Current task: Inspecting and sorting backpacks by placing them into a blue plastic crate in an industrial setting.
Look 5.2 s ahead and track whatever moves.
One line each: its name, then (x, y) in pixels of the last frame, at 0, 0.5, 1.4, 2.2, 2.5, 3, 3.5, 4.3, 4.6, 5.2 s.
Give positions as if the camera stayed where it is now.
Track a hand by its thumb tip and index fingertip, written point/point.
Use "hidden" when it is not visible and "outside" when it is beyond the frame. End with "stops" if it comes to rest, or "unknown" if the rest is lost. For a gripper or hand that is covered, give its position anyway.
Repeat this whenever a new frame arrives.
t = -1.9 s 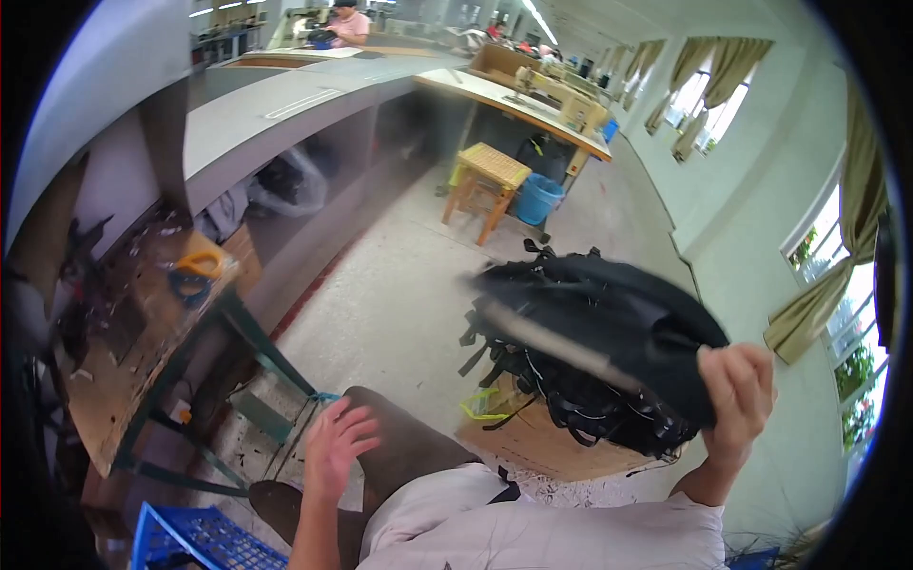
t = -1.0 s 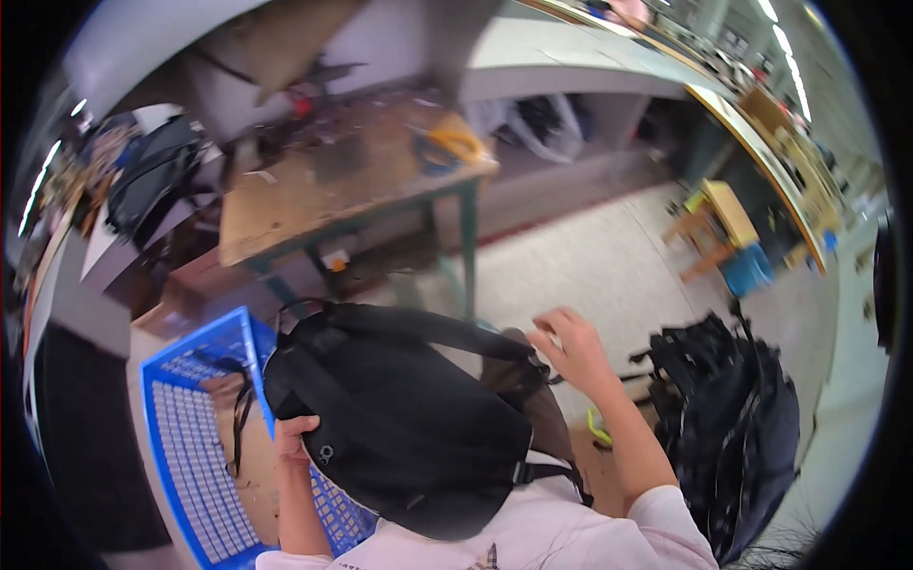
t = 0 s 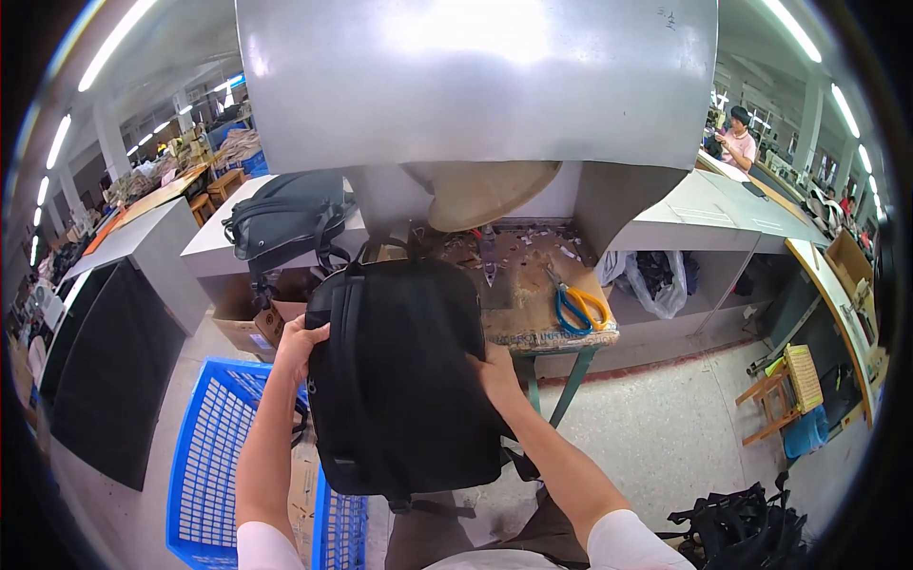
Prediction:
black backpack panel with beige lining: (404, 378) (409, 362) (362, 389) (375, 311) (378, 313) (330, 425) (293, 503) (425, 379) (440, 372) (447, 374)
left hand: (331, 324)/(331, 317) (345, 303)/(345, 297) (294, 383)/(304, 369) (353, 246)/(356, 239) (362, 249)/(365, 241) (276, 420)/(282, 398) (281, 478)/(283, 477) (342, 312)/(338, 303) (376, 299)/(370, 289) (389, 300)/(379, 287)
right hand: (461, 353)/(461, 347) (466, 337)/(469, 336) (517, 398)/(532, 370) (468, 319)/(463, 325) (472, 322)/(465, 323) (416, 376)/(437, 347) (346, 498)/(326, 467) (536, 363)/(533, 346) (556, 369)/(555, 354) (559, 380)/(559, 364)

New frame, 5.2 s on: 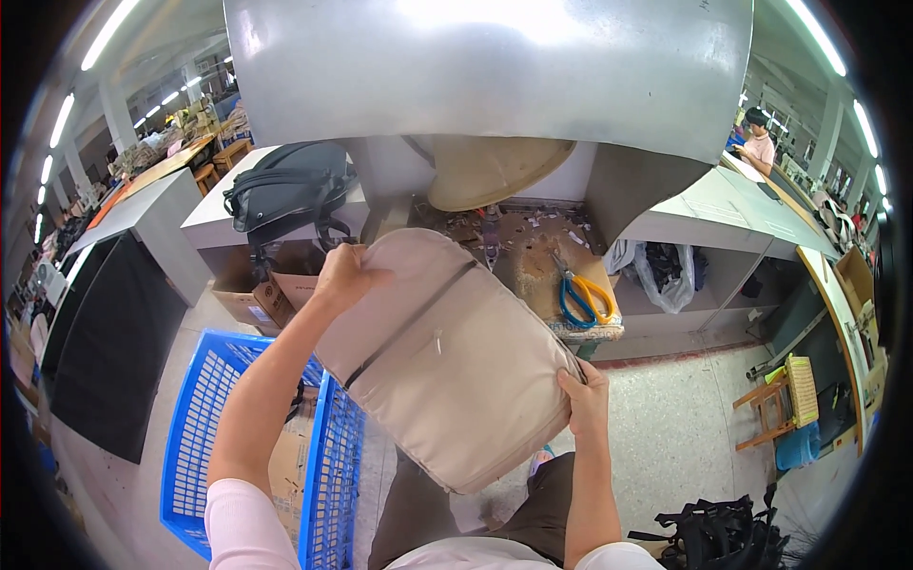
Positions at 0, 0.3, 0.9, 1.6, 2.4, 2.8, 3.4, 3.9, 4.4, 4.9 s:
black backpack panel with beige lining: (442, 359) (453, 365) (386, 422) (278, 421) (394, 327) (402, 333) (411, 341) (396, 409) (405, 439) (410, 440)
scissors with blue and orange handles: (578, 292) (578, 292) (578, 292) (578, 292) (578, 292) (578, 292) (578, 292) (573, 291) (576, 293) (487, 403)
left hand: (386, 279)/(377, 265) (399, 287)/(391, 272) (352, 419)/(349, 393) (194, 480)/(198, 450) (296, 359)/(313, 347) (309, 360)/(324, 350) (323, 368)/(337, 358) (311, 443)/(320, 425) (324, 474)/(334, 453) (336, 474)/(350, 456)
right hand: (558, 373)/(559, 356) (567, 382)/(569, 365) (408, 373)/(393, 340) (422, 491)/(419, 480) (503, 319)/(503, 313) (515, 333)/(515, 325) (531, 352)/(530, 341) (582, 324)/(598, 311) (578, 307)/(590, 288) (468, 427)/(501, 370)

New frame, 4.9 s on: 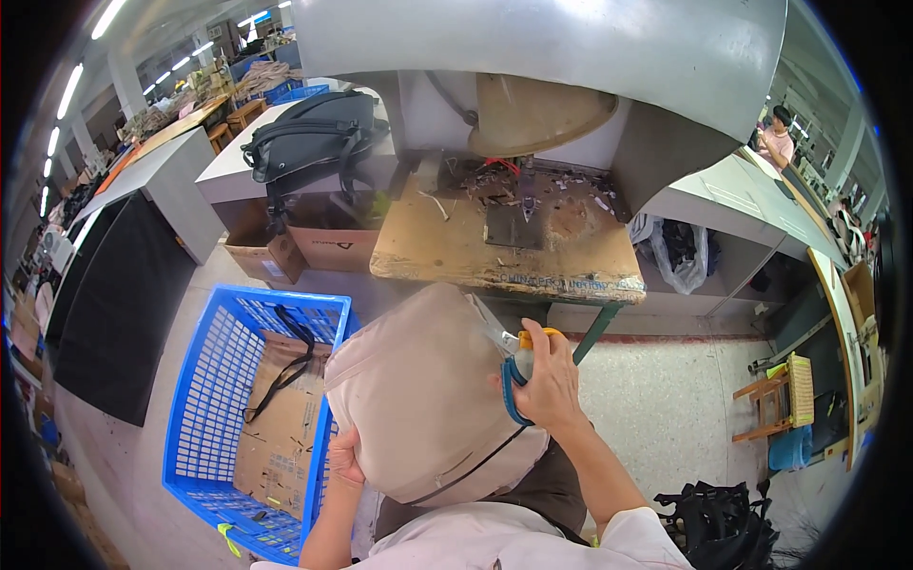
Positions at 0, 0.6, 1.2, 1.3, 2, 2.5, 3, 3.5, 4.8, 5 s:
black backpack panel with beige lining: (428, 396) (434, 404) (432, 380) (433, 374) (462, 350) (464, 365) (367, 432) (249, 489) (294, 475) (294, 475)
scissors with blue and orange handles: (515, 356) (507, 351) (535, 356) (537, 351) (571, 324) (546, 356) (364, 475) (385, 421) (611, 327) (618, 282)
left hand: (351, 429)/(365, 412) (360, 438)/(375, 420) (355, 404)/(374, 391) (354, 389)/(376, 377) (388, 342)/(399, 334) (362, 390)/(358, 380) (353, 442)/(354, 443) (193, 479)/(187, 468) (282, 512)/(271, 516) (291, 493)/(276, 489)
right hand: (494, 380)/(530, 323) (486, 362)/(518, 331) (508, 365)/(526, 337) (509, 358)/(528, 333) (543, 323)/(555, 307) (524, 357)/(541, 333) (385, 476)/(351, 450) (390, 431)/(389, 379) (608, 337)/(631, 314) (611, 274)/(616, 275)

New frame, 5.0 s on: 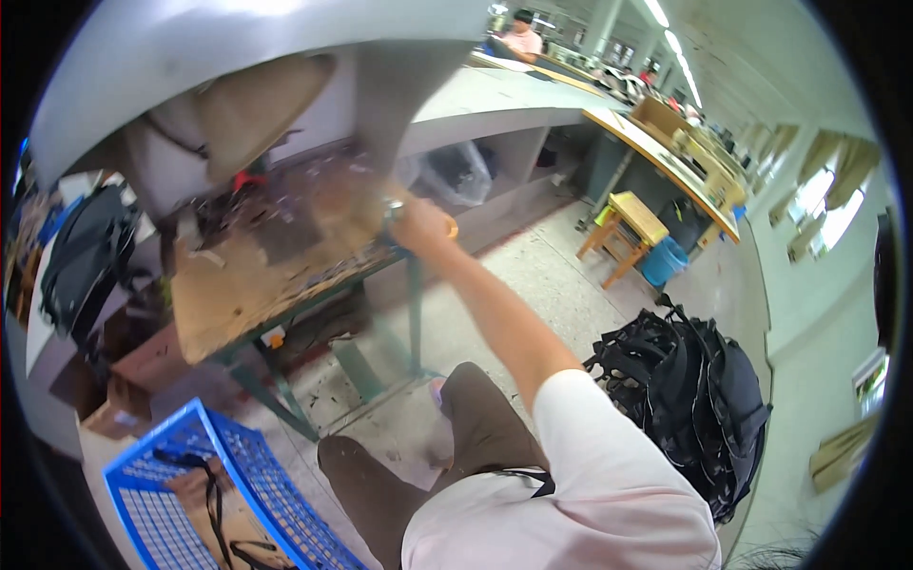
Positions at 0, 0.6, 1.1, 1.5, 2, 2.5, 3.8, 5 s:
black backpack panel with beige lining: (735, 399) (735, 399) (715, 380) (606, 378) (434, 403) (318, 350) (286, 346) (199, 338)
left hand: outside (290, 505)/(270, 496) (395, 428)/(376, 412) (546, 358)/(543, 358) (424, 389)/(436, 372) (238, 331)/(231, 294) (213, 283)/(206, 267) (176, 271)/(176, 255)
right hand: (403, 222)/(409, 221) (638, 308)/(650, 295) (733, 401)/(737, 399) (536, 405)/(541, 395) (514, 372)/(479, 334) (381, 317)/(375, 317) (345, 316)/(342, 319) (289, 312)/(283, 297)

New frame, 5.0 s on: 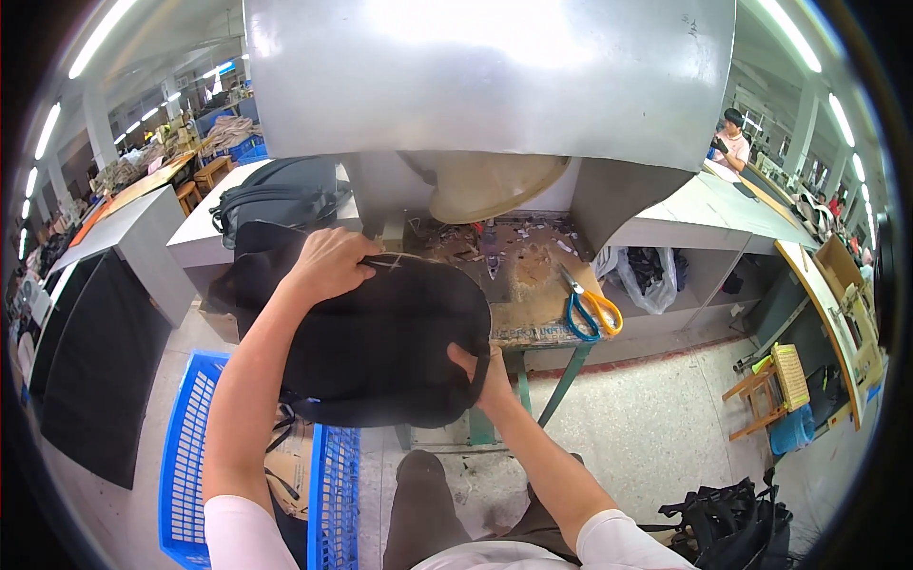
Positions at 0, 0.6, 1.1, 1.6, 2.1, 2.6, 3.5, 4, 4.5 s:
black backpack panel with beige lining: (364, 331) (372, 308) (383, 351) (290, 472) (323, 449) (415, 399) (455, 370) (463, 378) (373, 424)
left hand: (370, 272)/(374, 259) (392, 255)/(396, 244) (380, 297)/(385, 278) (277, 433)/(271, 429) (221, 404)/(225, 395) (338, 348)/(335, 344) (400, 308)/(373, 302) (415, 316)/(394, 311) (314, 409)/(306, 387)
right hand: (452, 348)/(452, 334) (457, 332)/(454, 320) (463, 364)/(461, 357) (323, 539)/(321, 467) (434, 463)/(416, 438) (540, 383)/(539, 364) (566, 366)/(565, 353) (580, 379)/(580, 365) (404, 378)/(404, 337)

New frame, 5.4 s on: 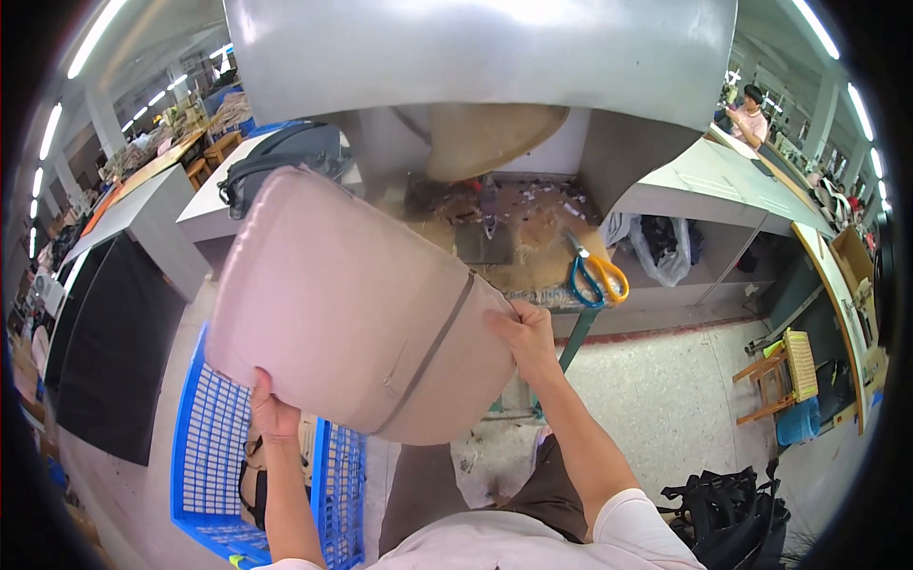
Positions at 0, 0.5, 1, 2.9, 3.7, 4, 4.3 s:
black backpack panel with beige lining: (357, 311) (389, 293) (403, 299) (214, 463) hidden hidden hidden
left hand: (255, 373)/(265, 349) (286, 340)/(300, 325) (304, 337)/(319, 324) (186, 475)/(175, 466) (304, 473)/(296, 469) (361, 436)/(355, 428) (370, 433)/(364, 423)
right hand: (487, 321)/(489, 324) (496, 281)/(495, 279) (513, 291)/(514, 294) (496, 436)/(495, 434) (619, 508)/(623, 506) unknown

